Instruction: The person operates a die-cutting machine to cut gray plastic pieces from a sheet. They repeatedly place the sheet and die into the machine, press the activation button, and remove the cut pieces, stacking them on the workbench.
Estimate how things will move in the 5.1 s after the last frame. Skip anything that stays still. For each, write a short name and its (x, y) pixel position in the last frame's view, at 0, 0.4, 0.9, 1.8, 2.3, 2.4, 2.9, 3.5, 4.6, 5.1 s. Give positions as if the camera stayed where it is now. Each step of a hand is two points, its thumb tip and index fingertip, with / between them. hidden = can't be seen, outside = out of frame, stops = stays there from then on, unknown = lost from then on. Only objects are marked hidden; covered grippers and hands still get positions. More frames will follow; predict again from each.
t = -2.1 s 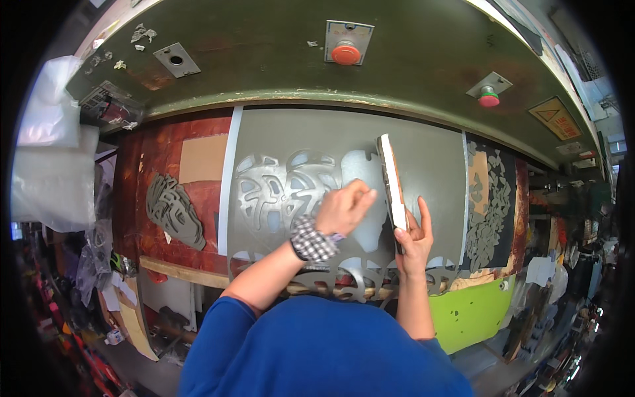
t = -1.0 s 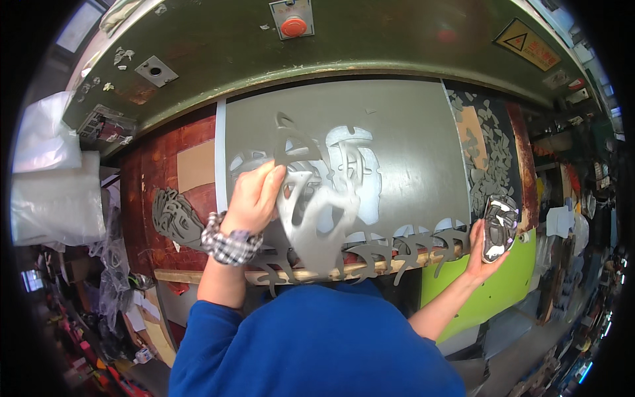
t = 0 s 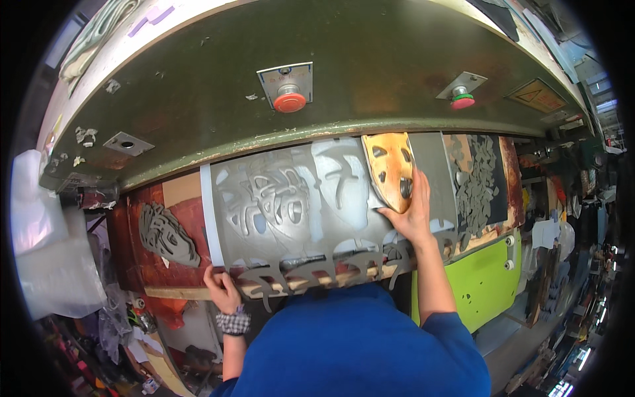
orange-backed metal cutting die: (390, 167) (374, 88) (374, 88) (385, 124) (411, 133) (427, 132) (500, 165) (439, 138) hidden hidden
large gray plastic sheet: (322, 184) (310, 115) (339, 111) (336, 112) (336, 112) (336, 112) (336, 112) (335, 116) (324, 147) (318, 133)
red-brown wooden sliding tray: (322, 213) (313, 148) (334, 139) (329, 169) (329, 169) (329, 169) (329, 169) (333, 175) (323, 177) (319, 159)
gray perforated cut piece: hidden hidden hidden hidden (396, 141) (400, 148) (246, 166) (260, 220) stops
left hand: (221, 275)/(212, 268) (203, 152)/(206, 160) (211, 153)/(212, 158) (201, 200)/(196, 194) (399, 111)/(402, 131) (390, 114)/(391, 132) (207, 133)/(224, 142) (212, 177)/(203, 176) (202, 142)/(199, 146) (201, 142)/(199, 149)
right hand: (384, 215)/(416, 178) (405, 31)/(453, 33) (427, 103)/(440, 105) (378, 160)/(404, 126) (428, 160)/(433, 140) (447, 155)/(440, 141) (512, 195)/(492, 172) (433, 178)/(451, 156) (438, 46)/(478, 52) (434, 116)/(432, 126)

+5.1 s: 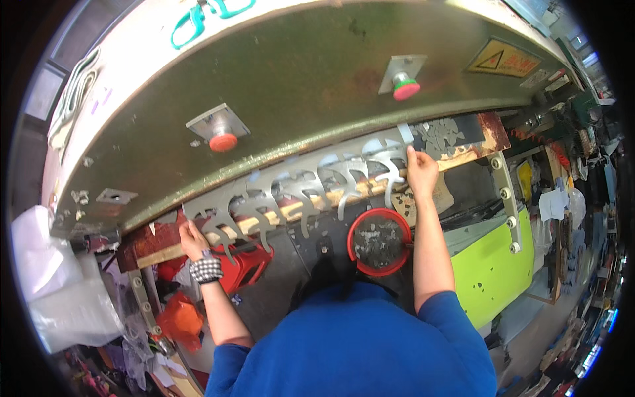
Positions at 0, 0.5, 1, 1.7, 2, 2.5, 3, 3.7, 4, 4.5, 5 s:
orange-backed metal cutting die: hidden (386, 160) (421, 216) (490, 214) (492, 231) stops
large gray plastic sheet: (298, 179) (307, 184) (309, 196) (309, 196) (309, 196) (294, 232) (263, 285) (263, 285) (273, 258) (265, 271) (267, 267)
red-brown wooden sliding tray: (308, 194) (315, 211) (316, 226) stops
gray perforated cut piece: hidden hidden hidden (254, 213) (222, 317) (262, 317) (262, 317) hidden hidden hidden hidden
bunch of gray cut pieces: hidden hidden hidden hidden hidden hidden hidden (262, 290) (190, 238) (136, 281) (234, 299)
left hand: (188, 220)/(189, 224) (189, 267)/(199, 270) (344, 229)/(340, 220) (217, 200)/(237, 200) (207, 294)/(222, 290) (242, 312)/(227, 306) (235, 306)/(234, 292) (278, 314)/(280, 289) (158, 238)/(159, 221) (171, 289)/(170, 273) (275, 347)/(269, 327)
right hand: (408, 149)/(409, 157) (422, 197)/(430, 182) (426, 243)/(438, 207) (480, 239)/(498, 225) (478, 249)/(499, 235) (413, 281)/(415, 268) (309, 325)/(309, 305) (307, 317)/(302, 302) (303, 317)/(299, 306) (289, 336)/(287, 322) (281, 328)/(284, 333)

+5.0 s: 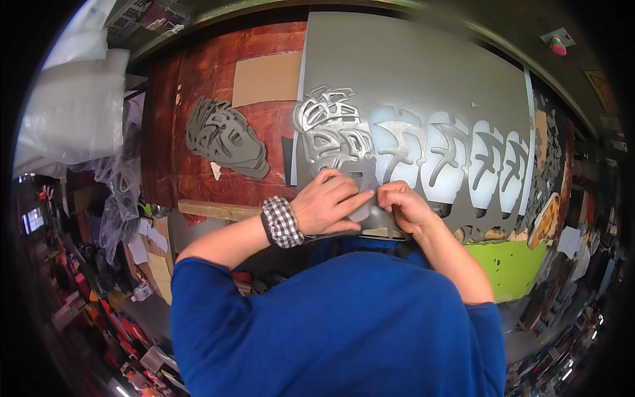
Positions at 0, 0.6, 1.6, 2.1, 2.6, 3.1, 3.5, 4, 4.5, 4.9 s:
large gray plastic sheet: (422, 109) (429, 107) (411, 108) (411, 108) (411, 108) (411, 108) (411, 108) (429, 115) (424, 127) (417, 120)
bunch of gray cut pieces: (335, 139) (322, 119) (160, 113) (181, 113) (161, 114) (228, 141) (217, 144) (222, 142) stops
left hand: (356, 227)/(372, 191) (265, 113)/(290, 97) (103, 128)/(105, 107) (119, 135)/(122, 122) (108, 126)/(118, 112) (261, 169)/(252, 140) (258, 180)/(251, 160) (337, 107)/(333, 79) (354, 148)/(350, 117) (488, 220)/(494, 208)
right hand: (379, 201)/(383, 209) (386, 193)/(392, 208) (306, 225)/(289, 205) (262, 218)/(249, 198) (386, 185)/(382, 171) (430, 188)/(429, 182) (489, 208)/(488, 201) (526, 215)/(541, 212) (535, 226)/(552, 225) (553, 237)/(545, 209)

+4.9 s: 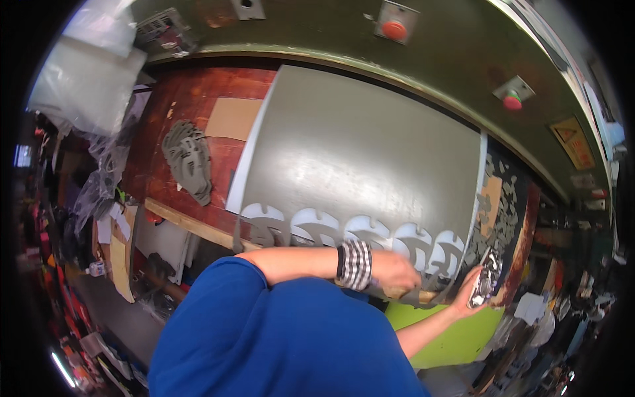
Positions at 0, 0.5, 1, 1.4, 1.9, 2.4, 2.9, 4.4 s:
orange-backed metal cutting die: (485, 279) (405, 195) (304, 146) (324, 107) (324, 107) (324, 107) (298, 141) (348, 83)
large gray plastic sheet: (362, 174) (362, 174) (369, 185) (374, 137) (355, 126) (377, 157) (349, 162) (377, 135)
red-brown wooden sliding tray: (347, 184) (347, 184) (351, 190) (355, 170) (340, 154) (339, 162) (316, 172) (354, 157)
left hand: (402, 274)/(412, 263) (263, 179)/(260, 157) (259, 171)/(256, 146) (250, 147)/(248, 149) (273, 122)/(273, 127) (263, 168)/(262, 172) (261, 165)/(258, 154) (253, 138)/(249, 137)
right hand: (492, 301)/(487, 273) (385, 254)/(404, 215) (285, 188)/(314, 148) (509, 125)/(534, 146) (495, 173)/(512, 181) (477, 195)/(487, 194) (280, 183)/(307, 140) (481, 113)/(512, 127)

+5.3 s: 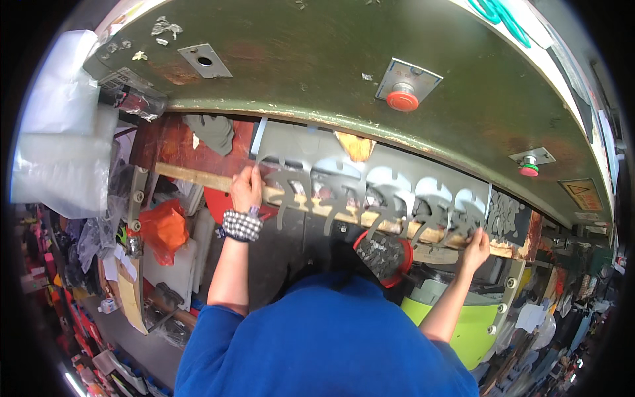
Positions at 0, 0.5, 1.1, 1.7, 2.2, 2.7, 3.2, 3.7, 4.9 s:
orange-backed metal cutting die: (355, 146) (346, 181) (390, 211) (436, 236) (384, 207) (392, 176) (392, 176) (392, 176) (460, 279)
large gray plastic sheet: (377, 169) (372, 197) (372, 197) (372, 197) (360, 224) (367, 184) (395, 183) (397, 201) (354, 287)
red-brown wooden sliding tray: (357, 194) (355, 223) (355, 223) (355, 223) (347, 241) (355, 207) (403, 203) (407, 221) (342, 283)
left hand: (257, 169)/(258, 179) (243, 211)/(236, 202) (325, 206)/(317, 200) (391, 244)/(400, 237) (241, 244)/(235, 232) (251, 165)/(247, 167) (266, 157)/(263, 155) (269, 218)/(257, 208) (321, 269)/(314, 268)
right hand: (479, 229)/(473, 233) (331, 224)/(353, 192) (403, 260)/(415, 222) (418, 289)/(453, 264) (360, 254)/(400, 222) (522, 152)/(552, 177) (500, 216)/(495, 220) (484, 268)/(499, 261) (442, 337)/(455, 313)

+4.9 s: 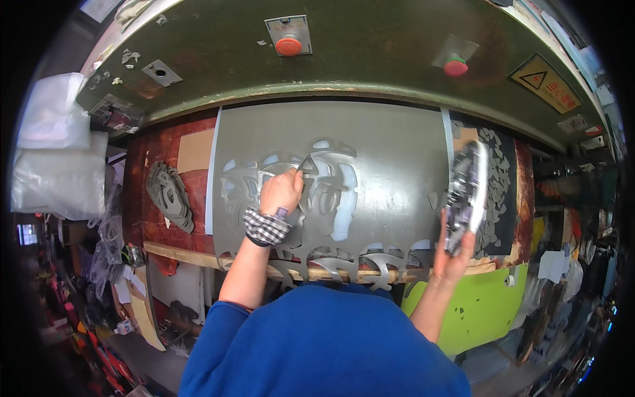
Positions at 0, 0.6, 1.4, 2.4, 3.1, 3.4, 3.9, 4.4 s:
orange-backed metal cutting die: (466, 197) (492, 241) (391, 140) hidden (392, 107) (384, 120) (392, 147) (459, 155)
large gray plastic sheet: (337, 159) (337, 159) (340, 120) (351, 103) (394, 129) stops
red-brown wooden sliding tray: (332, 198) (332, 198) (337, 144) (377, 99) (504, 160) stops
gray perforated cut piece: (322, 189) (275, 194) (300, 134) stops
left hand: (300, 175)/(294, 182) (249, 175)/(248, 186) (213, 174)/(210, 173) (235, 98)/(233, 99) (247, 125)/(239, 124) (228, 138)/(222, 133) (413, 119)/(413, 129) (280, 50)/(290, 58)
right hand: (467, 234)/(472, 211) (495, 264)/(488, 242) (380, 138)/(411, 107) (394, 106)/(414, 94) (414, 132)/(444, 107) (398, 154)/(428, 127) (427, 169)/(437, 156) (498, 185)/(491, 175)

